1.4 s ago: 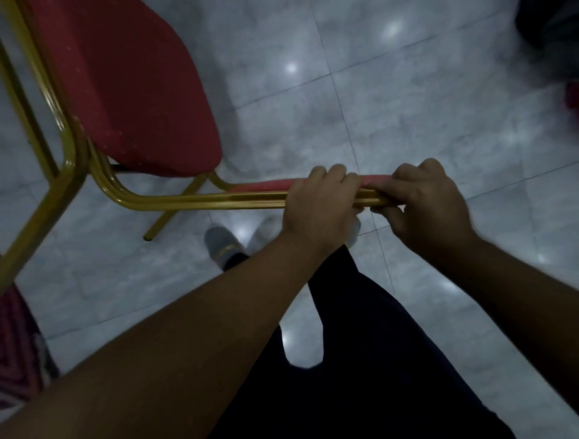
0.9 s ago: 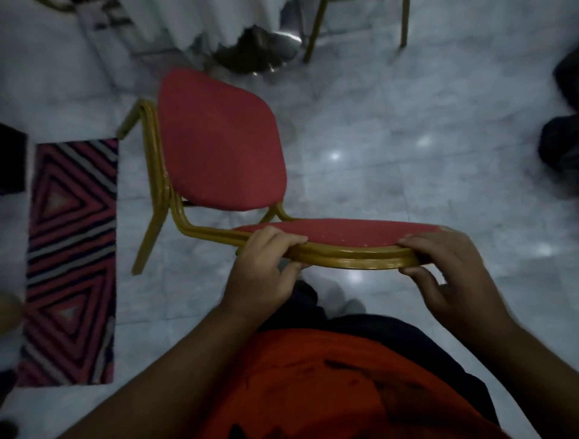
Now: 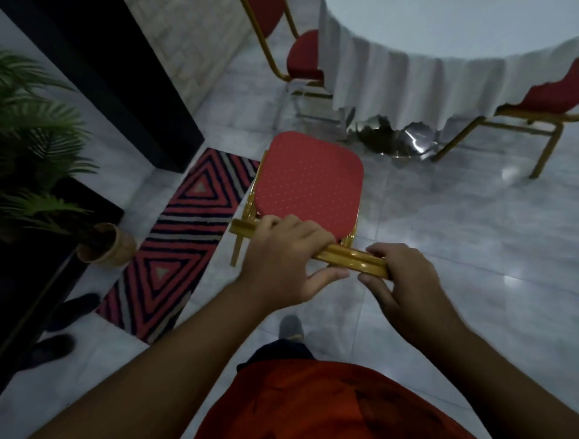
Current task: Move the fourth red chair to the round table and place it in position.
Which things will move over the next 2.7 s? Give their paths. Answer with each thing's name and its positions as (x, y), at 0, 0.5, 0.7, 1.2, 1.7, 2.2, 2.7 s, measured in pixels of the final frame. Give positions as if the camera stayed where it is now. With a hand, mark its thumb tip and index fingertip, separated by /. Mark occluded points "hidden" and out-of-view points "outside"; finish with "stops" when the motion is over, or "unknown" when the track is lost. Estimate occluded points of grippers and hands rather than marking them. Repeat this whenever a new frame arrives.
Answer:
red padded chair with gold frame: (306, 197) (295, 155) (327, 141) (422, 103) (422, 79) (425, 78) (433, 80)
left hand: (344, 269)/(325, 246) (321, 211)/(305, 203) (349, 196)/(333, 189) (431, 149)/(407, 149) (427, 101)/(409, 110) stops
right hand: (359, 274)/(363, 258) (330, 208)/(344, 206) (356, 198)/(370, 197) (431, 157)/(447, 157) (455, 106)/(458, 119) (454, 108)/(458, 121) (457, 105)/(460, 118)

